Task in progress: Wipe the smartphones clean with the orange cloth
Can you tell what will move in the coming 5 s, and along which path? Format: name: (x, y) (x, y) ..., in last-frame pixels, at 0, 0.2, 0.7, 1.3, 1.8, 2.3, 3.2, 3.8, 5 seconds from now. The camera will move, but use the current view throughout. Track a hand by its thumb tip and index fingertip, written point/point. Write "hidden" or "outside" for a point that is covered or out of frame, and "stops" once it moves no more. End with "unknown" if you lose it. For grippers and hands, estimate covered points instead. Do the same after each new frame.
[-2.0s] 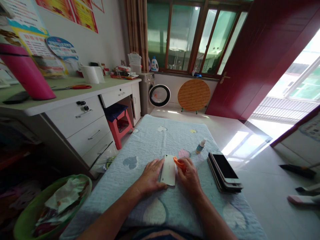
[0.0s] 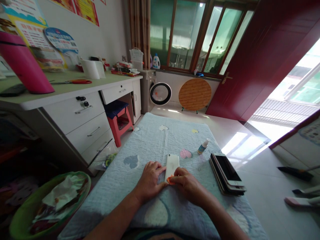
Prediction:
orange cloth: (170, 180) (174, 166) (170, 170) (168, 156) (172, 154) (175, 153) (175, 153) (183, 159) (181, 164)
left hand: (170, 182)/(169, 170) (168, 180)/(169, 169) (168, 180)/(173, 182) (173, 180)/(175, 182) (172, 180)/(174, 183) (172, 182)/(178, 176) stops
right hand: (172, 181)/(169, 186) (176, 167)/(172, 170) (172, 171)/(168, 174) (169, 156)/(165, 159) (172, 153)/(169, 154) (175, 153)/(173, 154) (176, 153)/(172, 154) (184, 157)/(179, 156) (181, 166)/(179, 169)

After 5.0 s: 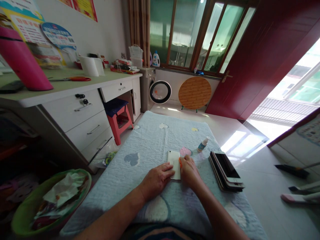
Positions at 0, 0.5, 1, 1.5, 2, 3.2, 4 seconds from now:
orange cloth: (181, 162) (181, 162) (181, 178) (186, 164) (180, 159) (180, 180) (174, 180)
right hand: (181, 164)/(179, 166) (181, 161)/(179, 165) (182, 180)/(179, 185) (187, 165)/(183, 161) (182, 161)/(179, 163) (181, 182)/(179, 186) (176, 180)/(173, 183)

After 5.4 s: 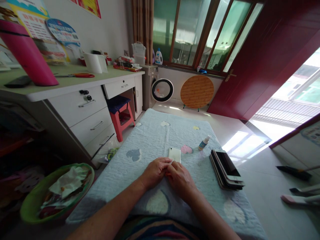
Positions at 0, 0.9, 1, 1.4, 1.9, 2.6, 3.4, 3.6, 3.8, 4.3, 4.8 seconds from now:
orange cloth: hidden (171, 174) (171, 174) (174, 176) (175, 175) (175, 176) (175, 169) (174, 169) (176, 157) (169, 155) (166, 171)
left hand: (170, 169)/(176, 170) (169, 170)/(175, 169) (170, 170)/(176, 170) (169, 170)/(175, 169) (169, 170)/(175, 168) (168, 170)/(175, 168) (174, 180)/(178, 178) (175, 182)/(179, 178) (180, 189)/(180, 176) (178, 188)/(182, 176) (180, 190)/(186, 176)
right hand: (169, 173)/(167, 174) (173, 174)/(171, 175) (171, 173)/(168, 173) (177, 174)/(174, 176) (177, 175)/(175, 176) (178, 175)/(176, 177) (178, 169)/(175, 172) (178, 168)/(174, 172) (178, 157)/(175, 159) (170, 157)/(167, 159) (168, 169)/(164, 173)

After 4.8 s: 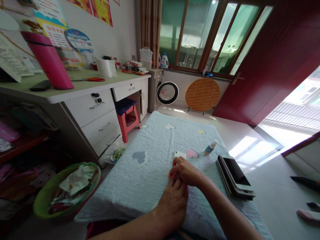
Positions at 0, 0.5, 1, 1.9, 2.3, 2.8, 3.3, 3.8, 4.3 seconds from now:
orange cloth: (171, 175) (171, 176) (173, 156) (173, 175) (173, 157) (172, 153) (171, 174) (172, 162) (174, 150)
left hand: (185, 196)/(191, 182) (188, 196)/(191, 180) (186, 195)/(190, 184) (187, 195)/(191, 179) (187, 195)/(189, 184) (188, 195)/(189, 184) (188, 198)/(190, 183) (189, 199)/(190, 186) (190, 201)/(190, 185)
right hand: (173, 174)/(169, 177) (172, 175)/(170, 180) (174, 155)/(171, 159) (173, 174)/(169, 179) (174, 156)/(170, 159) (175, 155)/(170, 156) (172, 174)/(169, 179) (174, 160)/(169, 164) (176, 152)/(172, 151)

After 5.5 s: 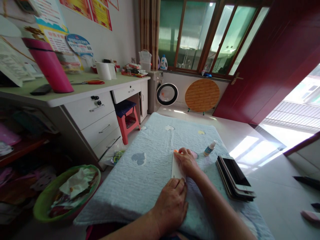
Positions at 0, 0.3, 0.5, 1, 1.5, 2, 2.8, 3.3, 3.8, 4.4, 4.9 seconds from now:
orange cloth: (176, 152) (175, 158) (174, 170) (173, 162) (173, 152) (177, 152) (183, 158) (180, 181) (178, 156) (173, 169) (176, 175)
left hand: (190, 203)/(189, 186) (188, 202)/(191, 190) (187, 201)/(193, 192) (186, 201)/(190, 189) (184, 194)/(189, 187) (178, 181)/(180, 182) (176, 178)/(179, 179) (177, 178)/(177, 182) (174, 178)/(176, 184) (173, 176)/(174, 181) (173, 178)/(176, 181)
right hand: (178, 158)/(174, 156) (178, 167)/(172, 164) (182, 178)/(172, 179) (176, 166)/(171, 167) (175, 152)/(171, 153) (179, 152)/(175, 153) (185, 161)/(181, 162) (184, 183)/(179, 188) (181, 157)/(177, 160) (176, 170)/(173, 174) (180, 176)/(176, 182)

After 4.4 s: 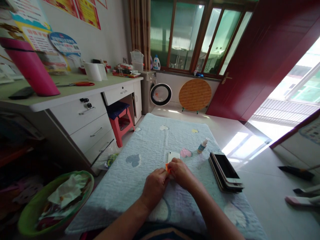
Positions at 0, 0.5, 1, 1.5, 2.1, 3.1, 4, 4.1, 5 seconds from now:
orange cloth: (168, 169) (171, 174) (182, 166) (187, 164) (185, 165) (186, 164) (186, 163) (182, 161) (187, 161)
left hand: (168, 175)/(170, 180) (168, 177)/(171, 180) (168, 181)/(170, 184) (181, 181)/(173, 162) (178, 181)/(170, 157) (176, 164)/(171, 159) (169, 172)/(170, 162) (169, 171)/(170, 161) (167, 178)/(171, 160)
right hand: (171, 169)/(168, 173) (175, 175)/(172, 180) (184, 162)/(179, 163) (188, 156)/(186, 153) (189, 159)/(184, 158) (186, 159)/(185, 154) (186, 162)/(182, 158) (183, 164)/(178, 159) (182, 172)/(176, 168)

